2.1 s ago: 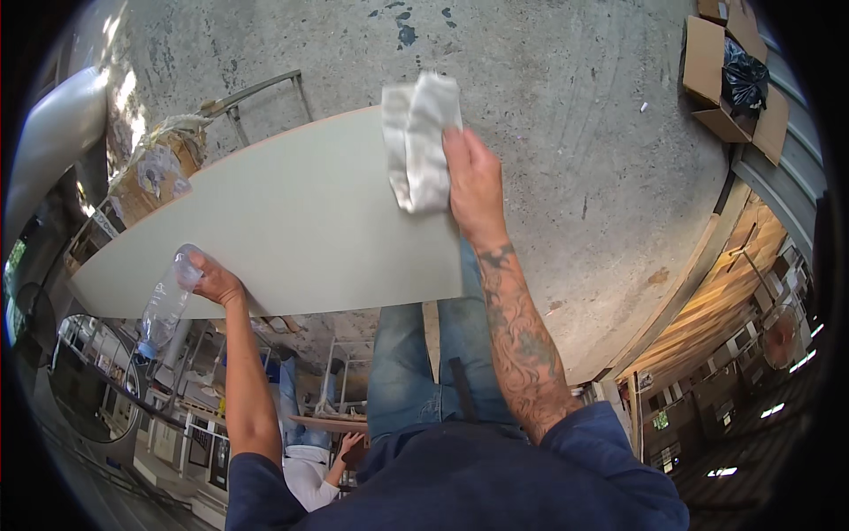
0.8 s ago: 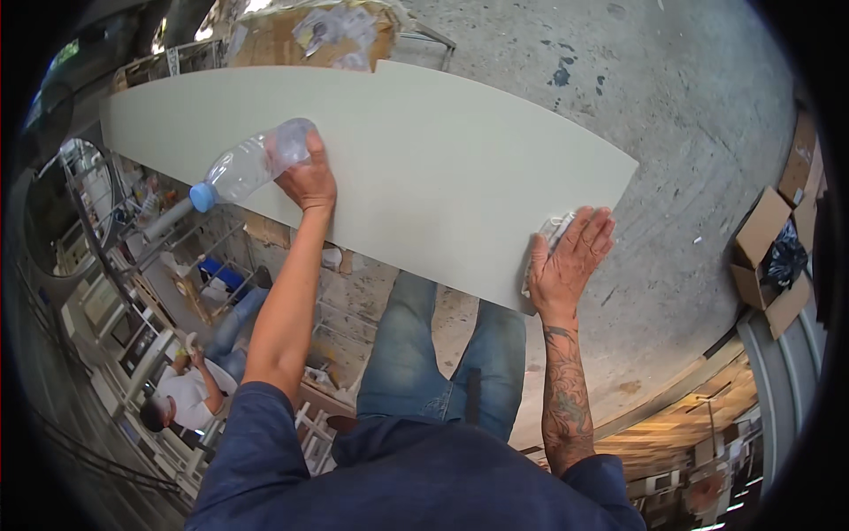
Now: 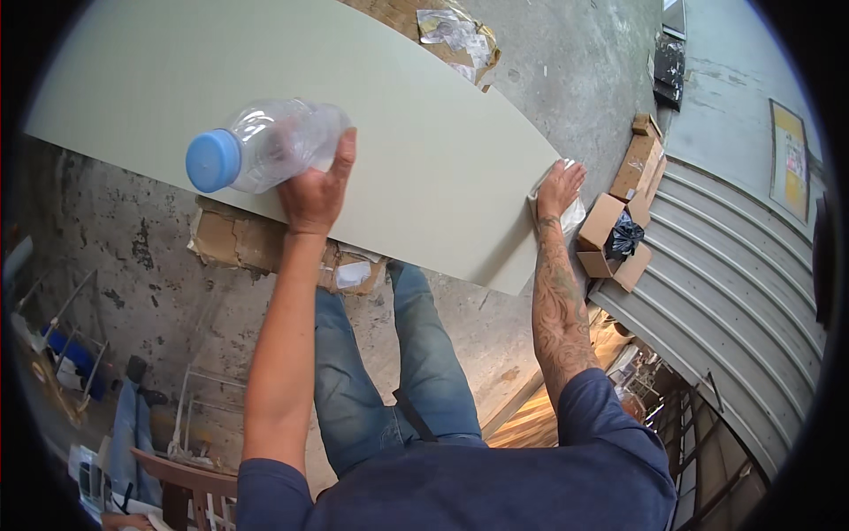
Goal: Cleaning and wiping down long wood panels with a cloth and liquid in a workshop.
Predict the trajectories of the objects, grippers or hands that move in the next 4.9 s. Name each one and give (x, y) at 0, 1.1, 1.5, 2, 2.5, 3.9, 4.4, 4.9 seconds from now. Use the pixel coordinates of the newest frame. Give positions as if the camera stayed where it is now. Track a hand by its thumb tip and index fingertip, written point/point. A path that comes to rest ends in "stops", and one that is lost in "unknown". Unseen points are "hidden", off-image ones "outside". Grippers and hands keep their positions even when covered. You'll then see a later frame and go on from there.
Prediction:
white cloth: (560, 199) (538, 211) (317, 154) (87, 72) (144, 80) hidden hidden hidden
clear plastic bottle with blue cap: (269, 143) (182, 159) (141, 303) (125, 336) (70, 281) hidden hidden hidden
left hand: (354, 133)/(302, 105) (246, 130)/(204, 117) (169, 246)/(140, 244) (129, 303)/(115, 301) (74, 250)/(63, 252) unknown
right hand: (561, 160)/(579, 165) (504, 178)/(524, 156) (268, 204)/(249, 155) (71, 117)/(61, 88) (130, 110)/(129, 78) unknown

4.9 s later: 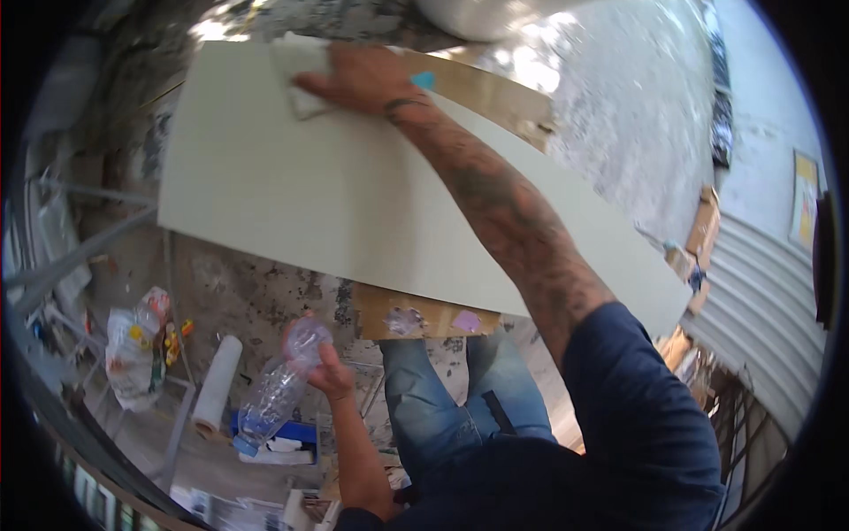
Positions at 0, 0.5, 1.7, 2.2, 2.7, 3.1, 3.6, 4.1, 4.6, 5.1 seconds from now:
white cloth: (312, 74) (414, 135) (605, 309) (634, 325) (546, 249) (465, 343) (241, 349) (389, 146) (214, 85) (64, 181)
clear plastic bottle with blue cap: (280, 388) (239, 358) (446, 190) (514, 195) (573, 240) (333, 501) outside outside (173, 501) (159, 483)
left hand: (322, 346)/(290, 325) (283, 321)/(266, 308) (504, 194)/(474, 182) (524, 205)/(501, 185) (572, 257)/(546, 230) (367, 494)/(329, 499) outside (202, 519)/(194, 511) (156, 467)/(159, 472) (147, 454)/(162, 461)
right hand: (307, 73)/(331, 39) (402, 164)/(398, 137) (595, 311)/(613, 302) (622, 323)/(636, 318) (564, 252)/(549, 246) (460, 328)/(433, 335) (212, 329)/(204, 339) (371, 128)/(385, 136) (178, 62)/(201, 68) (49, 195)/(61, 189)

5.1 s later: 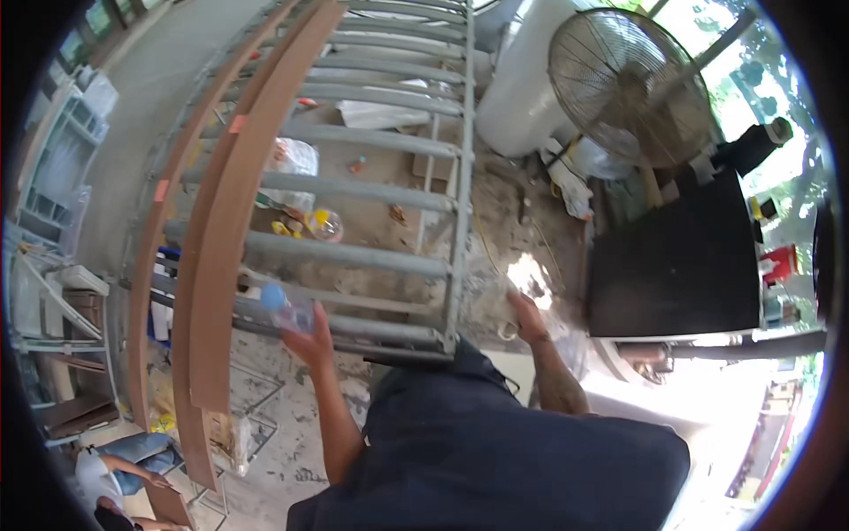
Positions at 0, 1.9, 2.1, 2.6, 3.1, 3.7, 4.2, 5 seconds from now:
white cloth: (512, 319) (457, 123) (476, 126) (455, 114) (363, 89) (455, 103) (393, 310) (419, 228)
clear plastic bottle with blue cap: (288, 309) (486, 439) stops
short brown wood plank: (235, 199) (235, 199) (235, 199) (270, 133) (391, 36) (410, 193) (416, 207) (419, 237)
left hand: (322, 313)/(298, 309) (499, 396)/(500, 394) (388, 462)/(384, 456) (228, 449)/(220, 450) (397, 519)/(375, 514) (368, 443)/(358, 437) (361, 420)/(358, 408) (370, 435)/(365, 424)
right hand: (511, 303)/(504, 297) (461, 97)/(441, 104) (478, 99)/(455, 104) (464, 94)/(449, 98) (362, 72)/(350, 76) (450, 82)/(440, 86) (424, 314)/(396, 317) (447, 235)/(410, 225)

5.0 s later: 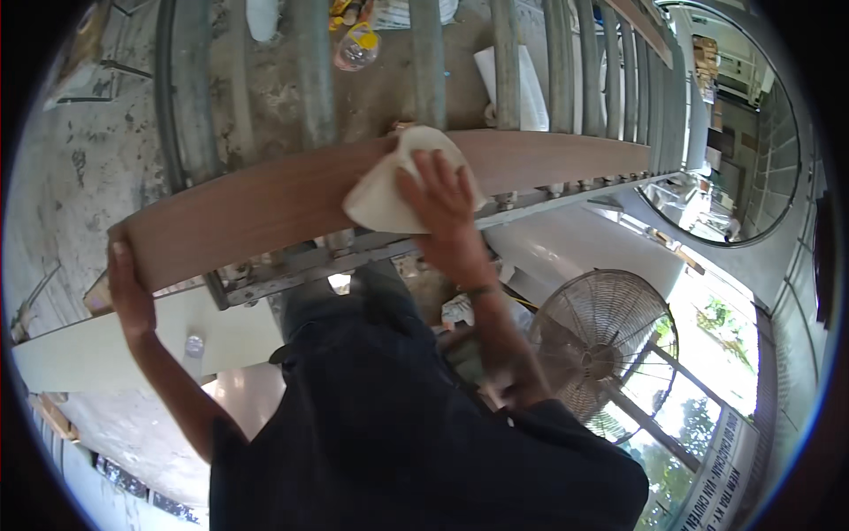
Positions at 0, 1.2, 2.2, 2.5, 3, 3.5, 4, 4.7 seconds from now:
white cloth: (409, 182) (278, 395) (201, 334) (208, 310) (210, 307) (207, 311) (215, 359) (395, 122)
clear plastic bottle with blue cap: (194, 348) (194, 348) (233, 391) (246, 346) (242, 352) (245, 349) (236, 368) (201, 361)
short brown wood plank: (391, 179) (317, 180) stops
left hand: (116, 243)/(128, 223) (282, 415)/(261, 409) (242, 390)/(228, 391) (248, 343)/(256, 339) (240, 344)/(253, 338) (243, 340)/(255, 335) (244, 355)/(222, 359) (214, 354)/(206, 366)
right hand: (409, 223)/(410, 169) (261, 375)/(249, 374) (197, 326)/(188, 315) (204, 299)/(205, 291) (208, 298)/(208, 290) (207, 303)/(205, 294) (220, 350)/(210, 341) (397, 205)/(403, 153)

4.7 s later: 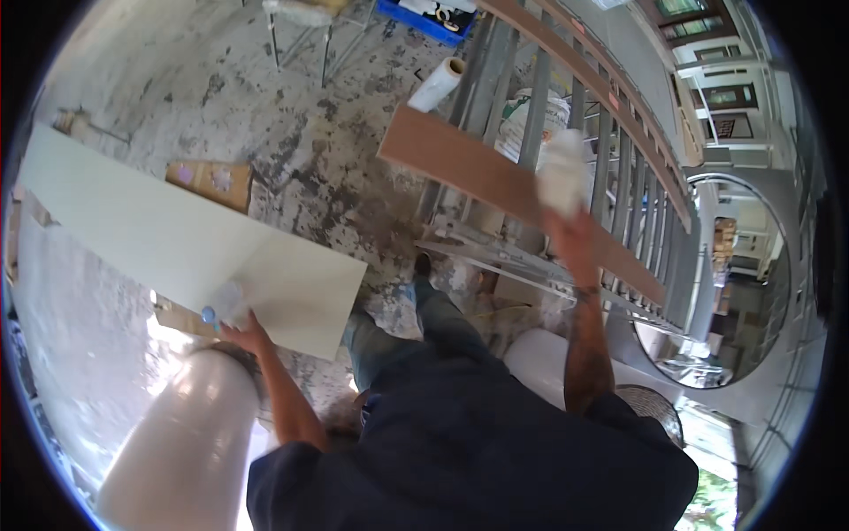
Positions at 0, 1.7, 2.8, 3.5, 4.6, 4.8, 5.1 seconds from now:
white cloth: (564, 173) (494, 183) (509, 174) (394, 139) (466, 174) (473, 176) (444, 160)
short brown wood plank: (544, 206) (533, 221) (532, 217) (486, 212) (539, 205) (547, 209) (546, 207)
left hand: (246, 306)/(226, 311) (378, 113)/(379, 121) (359, 113)/(392, 110) (380, 138)/(387, 130) (432, 134)/(428, 119) (430, 136)/(426, 126) (421, 135)/(417, 126)
right hand: (545, 218)/(557, 193) (511, 181)/(509, 163) (490, 164)/(495, 140) (398, 128)/(390, 101) (477, 215)/(457, 187) (478, 215)/(461, 191) (442, 203)/(418, 177)

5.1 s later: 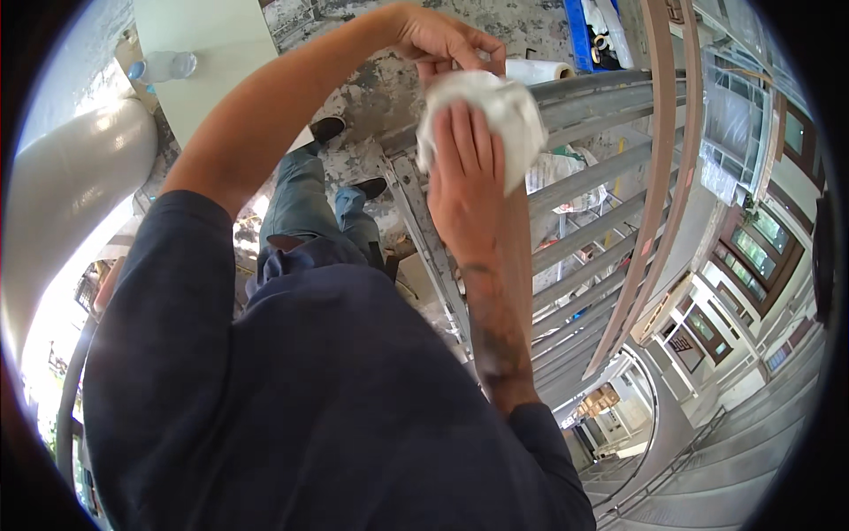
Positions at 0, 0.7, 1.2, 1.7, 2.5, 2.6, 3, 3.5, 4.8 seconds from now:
white cloth: (483, 127) (498, 201) (503, 215) (531, 252) (508, 317) (509, 368) (523, 328) (524, 347) (512, 377)
short brown wood plank: (512, 252) (506, 268) (442, 246) (415, 212) (424, 212) (432, 239) (441, 271) stops
left hand: (490, 85)/(496, 75) (487, 93)/(493, 84) (476, 29)/(452, 22) outside outside outside (512, 264)/(544, 245) (512, 290)/(533, 255) (517, 300)/(537, 272)
right hand: (437, 160)/(442, 115) (464, 230)/(476, 197) (477, 204)/(512, 190) (514, 261)/(538, 238) (493, 305)/(516, 311) (507, 344)/(518, 354) (514, 319)/(535, 319) (510, 347)/(534, 346) (505, 376)/(513, 373)

